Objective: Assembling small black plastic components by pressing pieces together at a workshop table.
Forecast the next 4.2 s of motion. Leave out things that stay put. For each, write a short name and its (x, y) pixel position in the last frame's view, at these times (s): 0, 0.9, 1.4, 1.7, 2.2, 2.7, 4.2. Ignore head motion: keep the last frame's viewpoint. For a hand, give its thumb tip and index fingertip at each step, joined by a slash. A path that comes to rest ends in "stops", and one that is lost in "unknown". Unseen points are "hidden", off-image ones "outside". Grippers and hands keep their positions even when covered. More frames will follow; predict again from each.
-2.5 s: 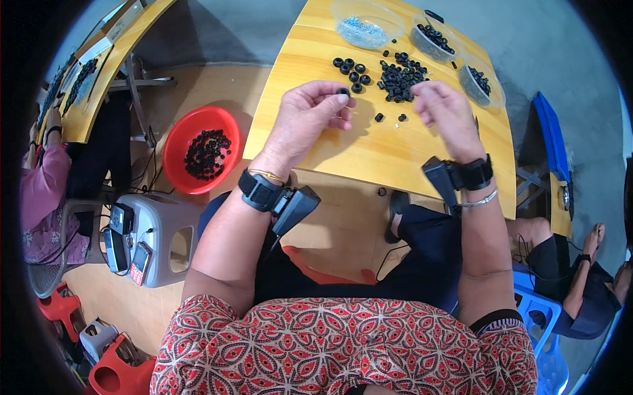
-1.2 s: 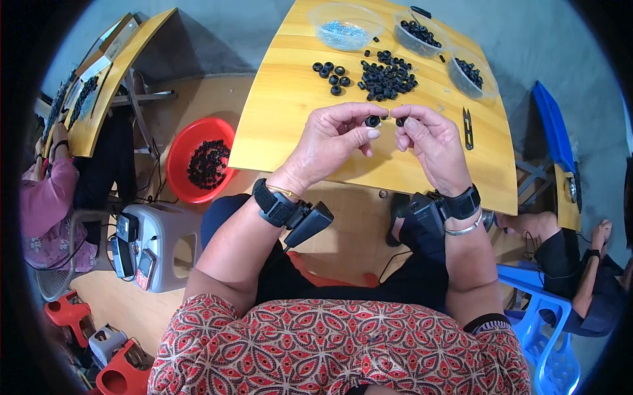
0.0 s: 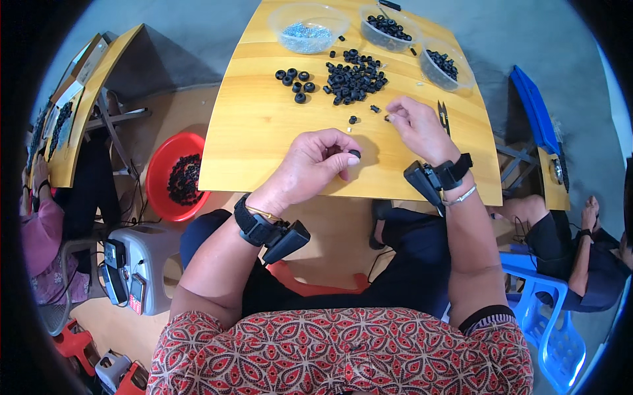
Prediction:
round black plastic shell: (354, 154) (347, 139) (340, 134) (340, 135) (342, 139) stops
small black plastic plunger: (388, 118) (387, 102) stops
left hand: (355, 160)/(358, 153) (343, 137)/(348, 137) (337, 128)/(343, 130) (337, 128)/(342, 131) (340, 134)/(343, 135) stops
right hand: (399, 114)/(397, 109) (419, 97)/(418, 95) (425, 117)/(423, 110) (421, 122)/(422, 112) (431, 90)/(431, 85) (426, 78)/(425, 77) (364, 143)/(366, 138)

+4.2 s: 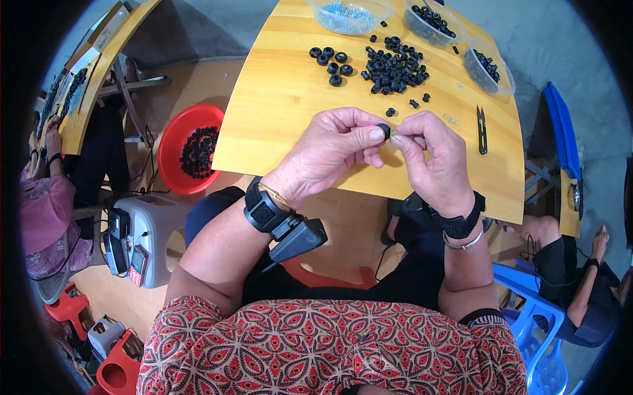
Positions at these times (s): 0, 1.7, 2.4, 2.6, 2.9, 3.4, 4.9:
round black plastic shell: (384, 131) (386, 151) (378, 127) (377, 126) (377, 128) (376, 125) (381, 129)
small black plastic plunger: (391, 112) (391, 112) (406, 107) (408, 118) (402, 121) (393, 120) (387, 132)
small metal spring: (393, 132) (387, 155) (381, 129) (379, 128) (380, 129) (379, 127) hidden
left hand: (377, 130)/(384, 127) (378, 141)/(394, 147) (369, 118)/(388, 125) (367, 117)/(386, 122) (366, 119)/(385, 121) stops
right hand: (401, 139)/(405, 134) (421, 128)/(420, 123) (410, 111)/(404, 103) (406, 122)/(401, 113) (405, 127)/(388, 113) (397, 124)/(396, 114) (395, 136)/(396, 131)

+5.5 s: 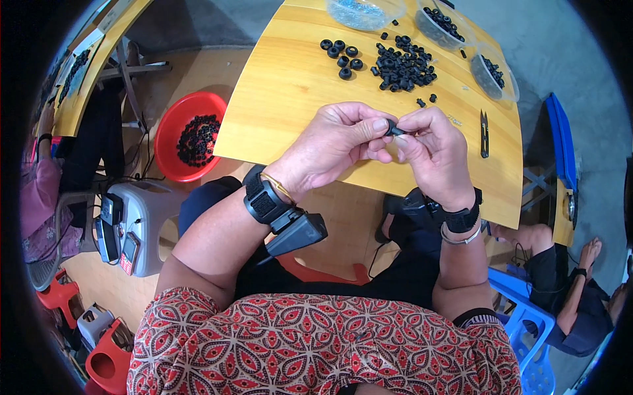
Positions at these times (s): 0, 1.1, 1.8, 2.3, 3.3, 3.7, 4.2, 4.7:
left hand: (379, 119)/(391, 120) (377, 121)/(389, 117) (376, 115)/(386, 113) (374, 115)/(385, 116) (372, 106)/(378, 114) (373, 110)/(380, 114) (375, 117)/(384, 113) (373, 110)/(385, 108)
right hand: (398, 135)/(405, 128) (400, 129)/(403, 134) (392, 129)/(396, 132) (389, 133)/(395, 135) (392, 128)/(394, 128) (390, 127)/(393, 125) (389, 131)/(392, 130) (398, 125)/(394, 123)

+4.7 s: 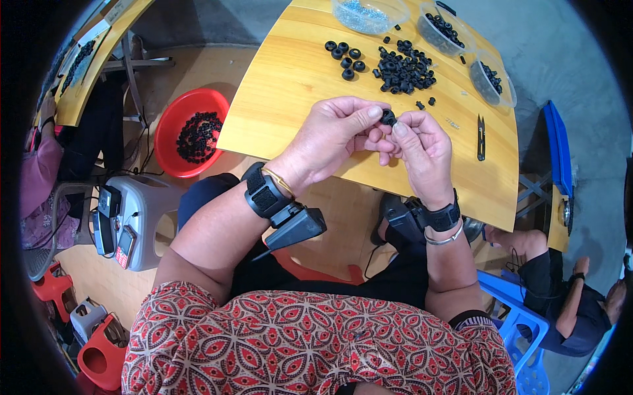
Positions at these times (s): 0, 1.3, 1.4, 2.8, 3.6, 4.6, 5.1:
round black plastic shell: (387, 117) (389, 120) (388, 121) (387, 129) (390, 126) (395, 131) (396, 144)
small black plastic plunger: (393, 121) (394, 125) hidden hidden hidden (400, 142) (401, 155)
left hand: (375, 110)/(386, 108) (378, 114)/(386, 113) (380, 117)/(387, 115) (382, 130)/(395, 116) (381, 123)/(390, 106) (388, 145)/(391, 93) (417, 186)/(416, 137)
right hand: (399, 125)/(395, 123) (400, 124)/(395, 125) (399, 126)/(394, 127) (379, 137)/(381, 126) (380, 140)/(385, 118) (383, 142)/(385, 120) (380, 159)/(384, 134)

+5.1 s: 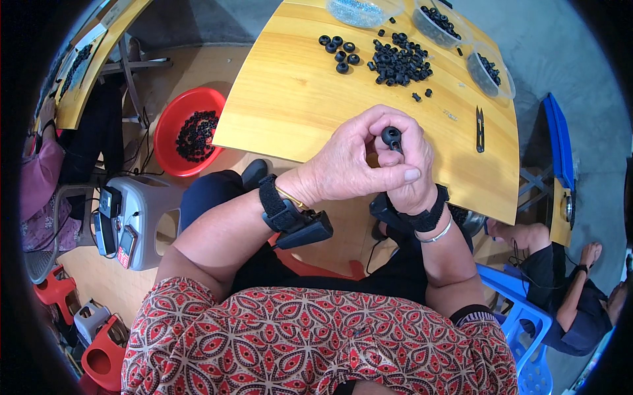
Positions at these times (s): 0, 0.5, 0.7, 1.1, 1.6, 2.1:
left hand: (413, 178)/(411, 129) (410, 165)/(411, 119) (413, 172)/(417, 122) (411, 175)/(416, 128) (391, 129)/(395, 144) (387, 126)/(393, 140)
right hand: (375, 151)/(378, 126) (369, 149)/(378, 131) (365, 152)/(377, 135) (364, 153)/(376, 138) (375, 146)/(389, 115) (376, 144)/(379, 116)

